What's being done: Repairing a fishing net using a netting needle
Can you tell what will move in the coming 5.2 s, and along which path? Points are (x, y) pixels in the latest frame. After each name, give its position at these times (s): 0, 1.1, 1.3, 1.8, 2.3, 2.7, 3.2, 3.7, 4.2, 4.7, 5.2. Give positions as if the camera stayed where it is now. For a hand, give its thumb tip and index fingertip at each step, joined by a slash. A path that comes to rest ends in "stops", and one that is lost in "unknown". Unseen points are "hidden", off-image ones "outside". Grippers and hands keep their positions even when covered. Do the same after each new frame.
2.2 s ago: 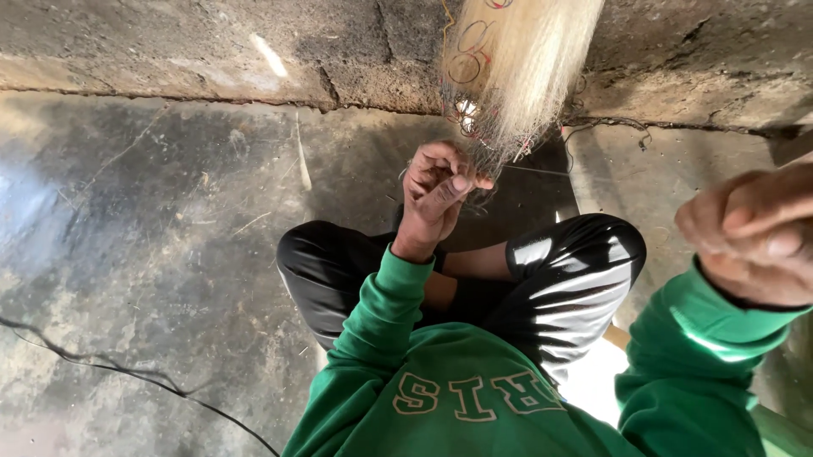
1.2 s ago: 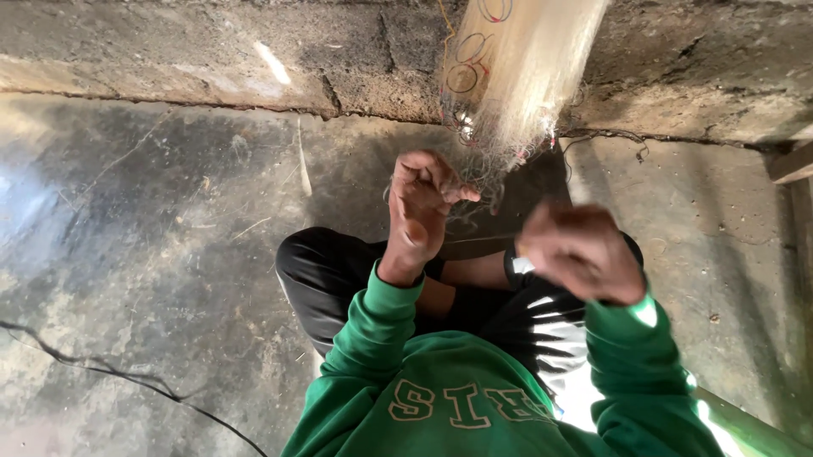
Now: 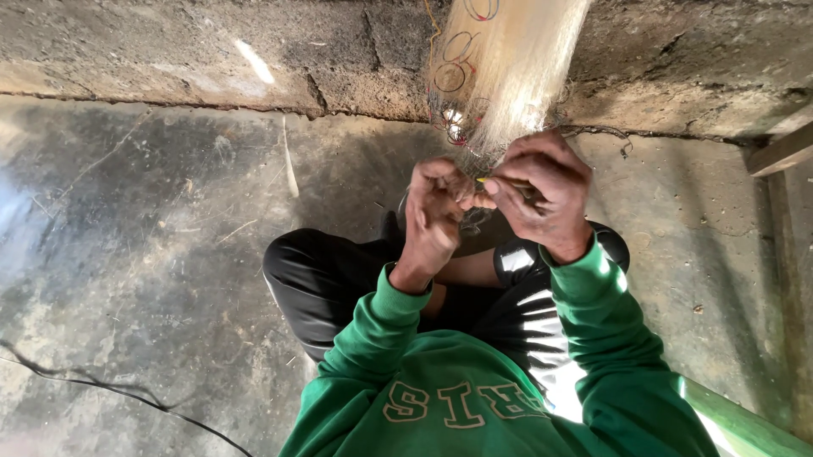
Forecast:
yellow netting needle: (490, 183) (781, 195) (812, 73) (647, 330) (510, 189) (498, 191) (489, 191) (525, 260) (564, 334) (725, 359) (469, 300)
left hand: (456, 241)/(450, 170) (449, 175)/(448, 163) (455, 180)/(453, 170) (495, 185)/(459, 158) (429, 239)/(432, 160) (422, 249)/(434, 161) (380, 168)/(455, 158) (421, 161)/(455, 157) (450, 194)/(443, 165) (452, 190)/(447, 147) (537, 152)/(544, 150)
right hand: (490, 170)/(498, 178) (705, 218)/(678, 206) (735, 99)/(697, 77) (619, 352)/(583, 336) (502, 186)/(506, 191) (486, 182)/(501, 189) (476, 193)/(480, 172) (511, 304)/(506, 295) (517, 326)/(502, 321) (662, 355)/(643, 357) (428, 279)/(444, 256)

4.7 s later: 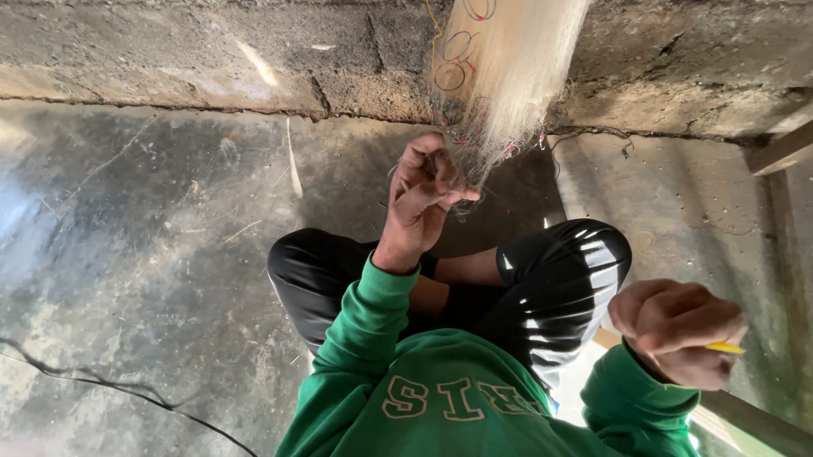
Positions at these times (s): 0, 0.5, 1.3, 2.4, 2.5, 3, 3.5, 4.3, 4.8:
yellow netting needle: (720, 347) (469, 293) (476, 299) (468, 318) (469, 319) (550, 337) (537, 328) (552, 301) (555, 320)
pale fishing net: (506, 76) (507, 71) (511, 79) (506, 84) (506, 84) (493, 61) (501, 38) (534, 30) (540, 36)
left hand: (452, 186)/(446, 143) (535, 149)/(543, 147) (561, 177)/(558, 176) (550, 186)/(546, 187) (549, 187)/(545, 188) (440, 163)/(441, 131) (424, 152)/(413, 122) (417, 148)/(413, 125) (443, 163)/(428, 142)
right hand: (659, 345)/(640, 346) (428, 272)/(444, 249) (452, 250)/(453, 252) (427, 297)/(418, 295) (427, 295)/(420, 291) (506, 309)/(507, 275) (504, 318)/(495, 309) (525, 297)/(518, 279) (556, 317)/(515, 324)

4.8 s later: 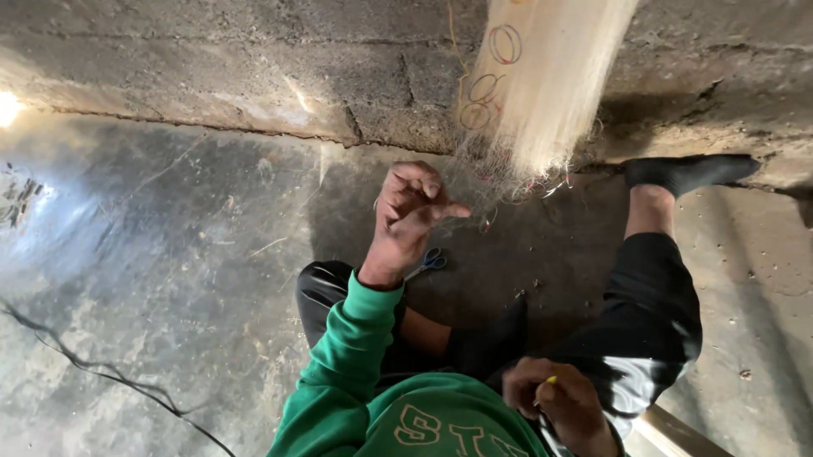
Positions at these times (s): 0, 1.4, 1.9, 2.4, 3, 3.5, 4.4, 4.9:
yellow netting needle: (551, 381) (481, 187) (476, 178) (512, 304) (487, 253) (460, 200) (635, 263) (539, 374)
pale fishing net: (541, 96) (525, 111) stops
left hand: (442, 210)/(428, 189) (430, 225)/(417, 187) (452, 226)/(440, 205) (426, 208)/(414, 194) (397, 202)/(406, 181) (396, 220)/(414, 184) (419, 189)/(417, 186) (422, 192)/(420, 187)
right hand: (550, 379)/(511, 379) (492, 188)/(488, 192) (479, 181)/(476, 173) (546, 321)/(523, 313) (467, 269)/(445, 258) (464, 201)/(470, 209) (612, 273)/(616, 251) (498, 365)/(481, 349)

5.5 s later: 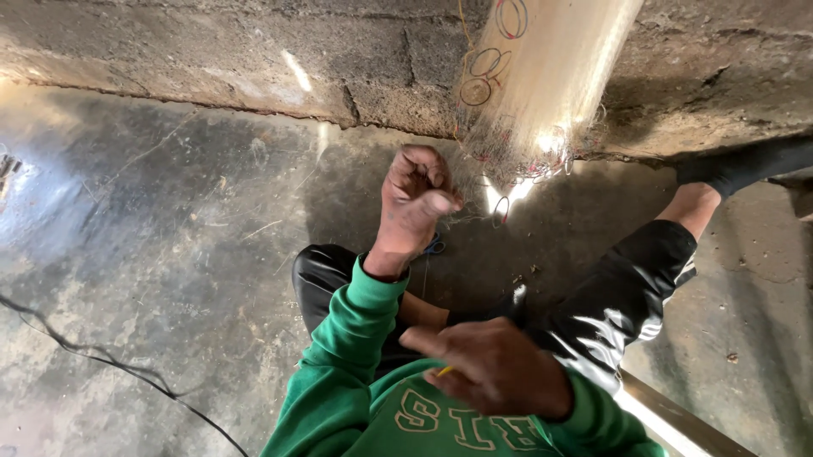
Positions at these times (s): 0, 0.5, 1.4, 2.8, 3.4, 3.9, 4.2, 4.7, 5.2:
yellow netting needle: (446, 371) (452, 297) (463, 166) hidden hidden (474, 185) (449, 192) (536, 282) (768, 284)
pale fishing net: (542, 86) (535, 85) (530, 74) (531, 91) (525, 83) (527, 83) (530, 82) (529, 87) (535, 93)
left hand: (450, 192)/(432, 177) (393, 163)/(422, 151) (393, 155)/(448, 153) (452, 191)/(426, 178) (380, 202)/(408, 160) (371, 175)/(428, 159) (376, 158)/(437, 158) (423, 171)/(423, 159) (467, 183)/(441, 171)
right hand: (436, 373)/(414, 330) (496, 221)/(465, 195) (469, 171)/(456, 163) (627, 377)/(599, 348) (477, 184)/(480, 193) (462, 189)/(472, 182) (457, 190)/(450, 187) (530, 286)/(514, 271) (711, 306)/(693, 291)

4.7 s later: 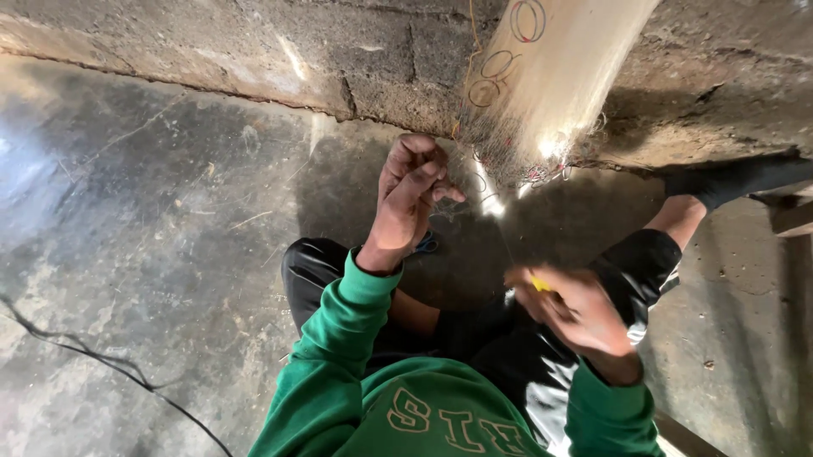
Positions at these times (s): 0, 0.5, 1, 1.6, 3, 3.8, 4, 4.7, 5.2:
yellow netting needle: (541, 284) (786, 297) (483, 201) (479, 181) (513, 351) (491, 257) (470, 219) (431, 180) (417, 159)
pale fishing net: (549, 86) (555, 93) (551, 87) (549, 87) (560, 94) (552, 83) (546, 80) (553, 74) (579, 46)
left hand: (434, 166)/(435, 154) (478, 181)/(455, 168) (387, 172)/(427, 149) (379, 152)/(443, 151) (485, 184)/(446, 171) (415, 183)/(415, 149) (406, 186)/(404, 146) (431, 183)/(430, 155) (444, 170)/(436, 126)
right hand: (535, 288)/(520, 273) (726, 316)/(710, 300) (491, 208)/(492, 222) (475, 189)/(479, 175) (531, 386)/(453, 339) (473, 258)/(454, 231) (446, 219)/(444, 200) (410, 170)/(414, 157) (414, 162)/(411, 145)

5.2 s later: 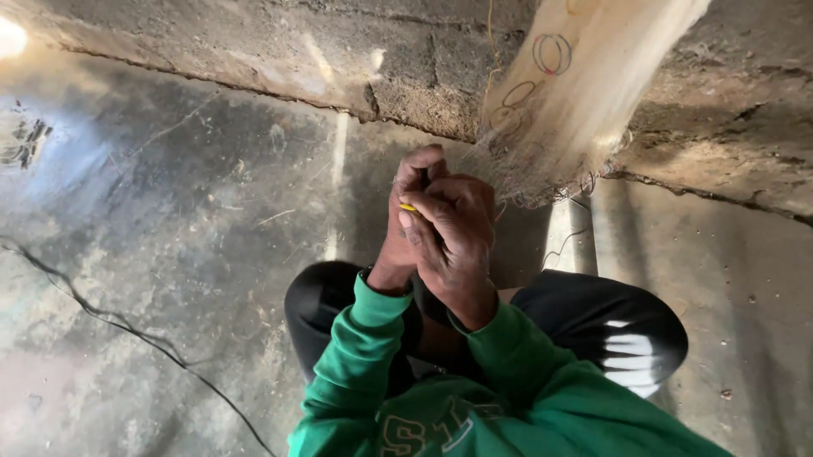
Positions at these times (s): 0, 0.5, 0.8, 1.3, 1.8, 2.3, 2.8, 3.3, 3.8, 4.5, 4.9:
yellow netting needle: (409, 207) (413, 230) (402, 241) (393, 232) (377, 231) (362, 224) (353, 207) (335, 201) (346, 217) (360, 226) (358, 223)
pale fishing net: (574, 96) (562, 138) (558, 151) (574, 134) (569, 135) (561, 137) (563, 126) (579, 109) (576, 111) stops
blue-handled scissors: (431, 277) (431, 277) (431, 277) hidden hidden hidden (431, 287) (463, 361) (521, 278) (486, 258) (479, 254)
left hand: (442, 207)/(437, 164) (458, 223)/(448, 189) (444, 227)/(434, 206) (426, 215)/(421, 196) (411, 217)/(403, 197) (386, 205)/(384, 182) (372, 188)/(370, 169) (353, 172)/(356, 163) (365, 192)/(363, 174) (377, 199)/(380, 185) (374, 198)/(380, 184)
right hand: (406, 211)/(405, 194) (457, 313)/(467, 278) (468, 289)/(461, 274) (424, 273)/(420, 261) (433, 270)/(434, 258) (438, 276)/(440, 267) (441, 302)/(435, 283) (478, 371)/(464, 341) (522, 269)/(534, 240) (491, 249)/(498, 215) (489, 241)/(492, 214)

